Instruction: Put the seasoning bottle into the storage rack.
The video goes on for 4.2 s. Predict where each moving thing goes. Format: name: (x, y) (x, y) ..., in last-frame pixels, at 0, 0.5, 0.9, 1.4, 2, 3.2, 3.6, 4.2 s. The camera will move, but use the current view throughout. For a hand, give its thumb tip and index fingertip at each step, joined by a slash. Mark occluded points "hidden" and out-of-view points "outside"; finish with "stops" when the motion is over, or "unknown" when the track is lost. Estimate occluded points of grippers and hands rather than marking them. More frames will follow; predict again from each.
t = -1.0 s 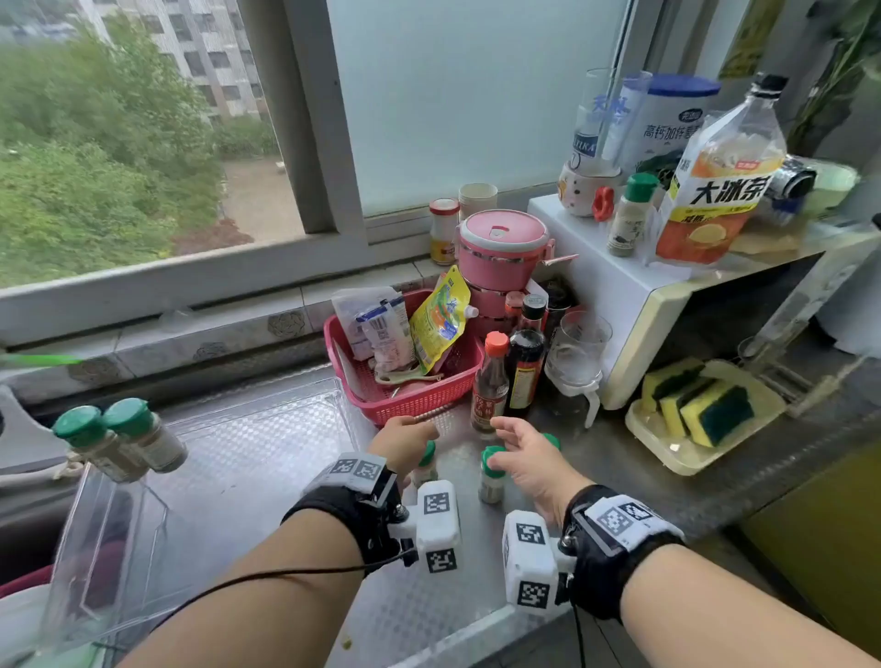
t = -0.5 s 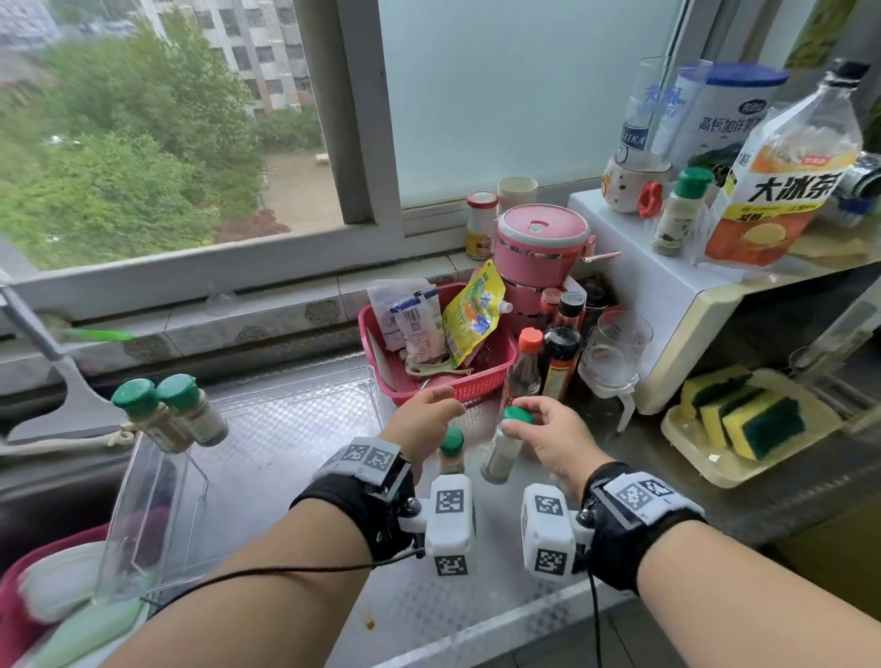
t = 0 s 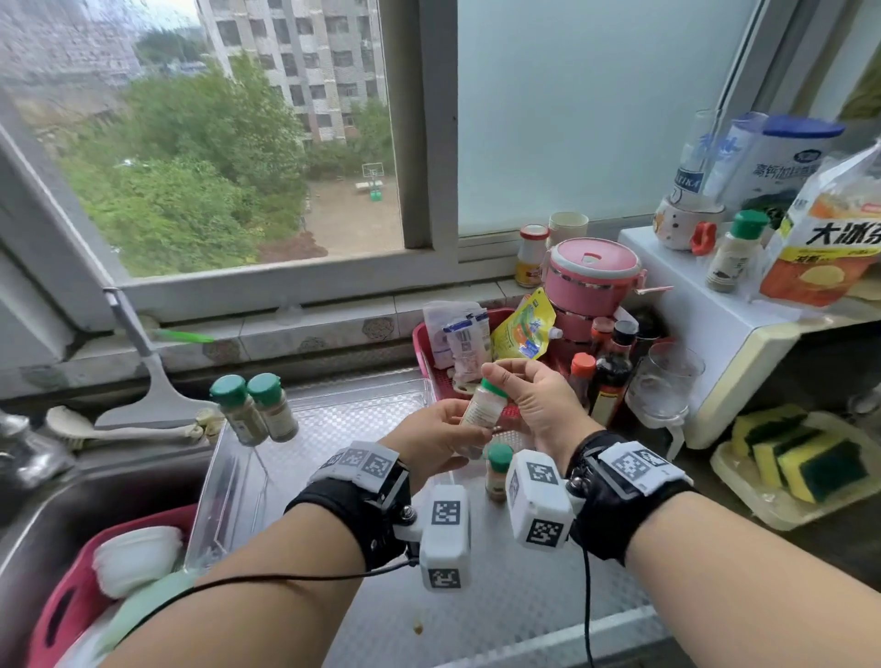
green-capped seasoning bottle with pale contents: (483, 409) (341, 408) (297, 402) (290, 403) (299, 407) stops
green-capped seasoning bottle with orange-brown contents: (498, 471) (498, 471) (498, 471) (498, 471) hidden (480, 433) (428, 378) (392, 424)
left hand: (488, 439)/(490, 419) (353, 436)/(353, 419) (283, 446)/(288, 437) (278, 451)/(286, 440) (351, 440)/(361, 426) (391, 438)/(400, 426) (374, 427)/(378, 416) (417, 424)/(417, 400)
right hand: (482, 368)/(490, 367) (330, 423)/(341, 398) (294, 411)/(306, 390) (286, 411)/(302, 387) (404, 381)/(409, 370) (471, 422)/(484, 411) (417, 356)/(433, 348) (389, 383)/(414, 382)

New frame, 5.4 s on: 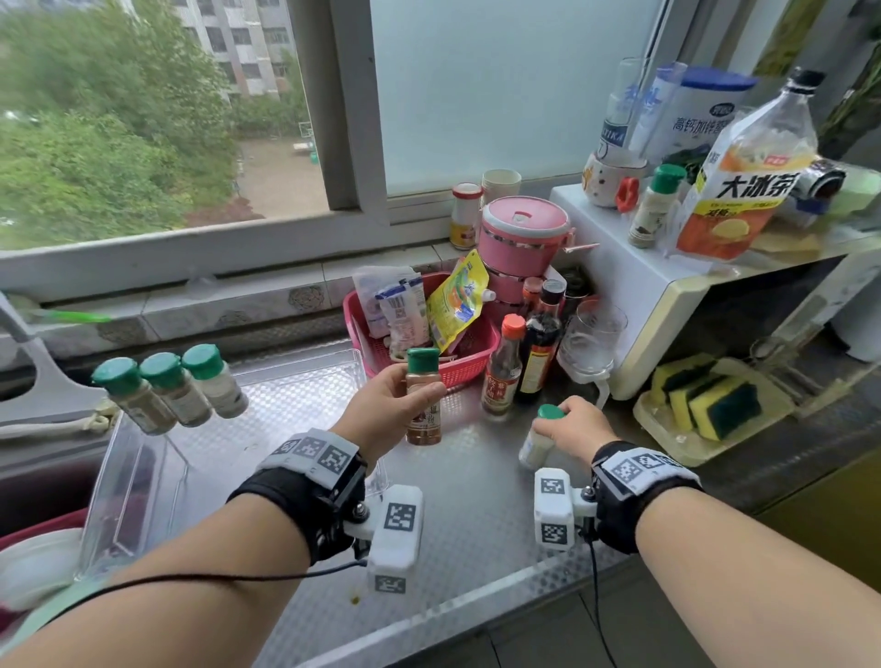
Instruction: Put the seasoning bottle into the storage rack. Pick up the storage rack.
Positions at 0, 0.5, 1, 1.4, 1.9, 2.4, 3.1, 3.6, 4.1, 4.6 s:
green-capped seasoning bottle with pale contents: (216, 381) (216, 381) (216, 381) (216, 381) (216, 381) (216, 381) (203, 386) (202, 386) (199, 362) (201, 330)
green-capped seasoning bottle with orange-brown contents: (424, 397) (345, 378) (234, 353) (245, 373) (241, 374) (237, 373) (239, 377) (240, 376) (236, 355) (235, 324)
green-capped seasoning bottle with white label: (540, 437) (423, 360) (300, 361) (287, 363) (273, 364) (275, 364) (277, 366) (278, 366) (270, 344) (267, 316)
clear plastic storage rack: (231, 457) (231, 457) (231, 457) (231, 457) (231, 457) (231, 457) (222, 458) (225, 456) (223, 430) (224, 391)
green-capped seasoning bottle with brown contents: (135, 395) (135, 395) (135, 395) (135, 395) (135, 395) (135, 395) (138, 396) (135, 397) (137, 374) (144, 342)
green-capped seasoning bottle with gray-brown contents: (176, 388) (176, 388) (176, 388) (176, 388) hidden hidden (178, 390) (176, 391) (175, 368) (180, 337)
left hand: (443, 387)/(438, 375) (364, 366)/(348, 341) (259, 347)/(245, 313) (261, 362)/(257, 338) (257, 362)/(252, 335) (253, 364)/(220, 279) (116, 452)/(79, 459) (148, 486)/(105, 495) (152, 457)/(105, 469) (159, 412)/(113, 427)
right hand: (531, 424)/(550, 421) (428, 333)/(423, 326) (305, 357)/(300, 327) (295, 359)/(279, 331) (289, 357)/(258, 334) (270, 351)/(293, 284) (324, 386)/(369, 401) (334, 435)/(395, 427) (307, 406)/(372, 397) (315, 375)/(366, 372)

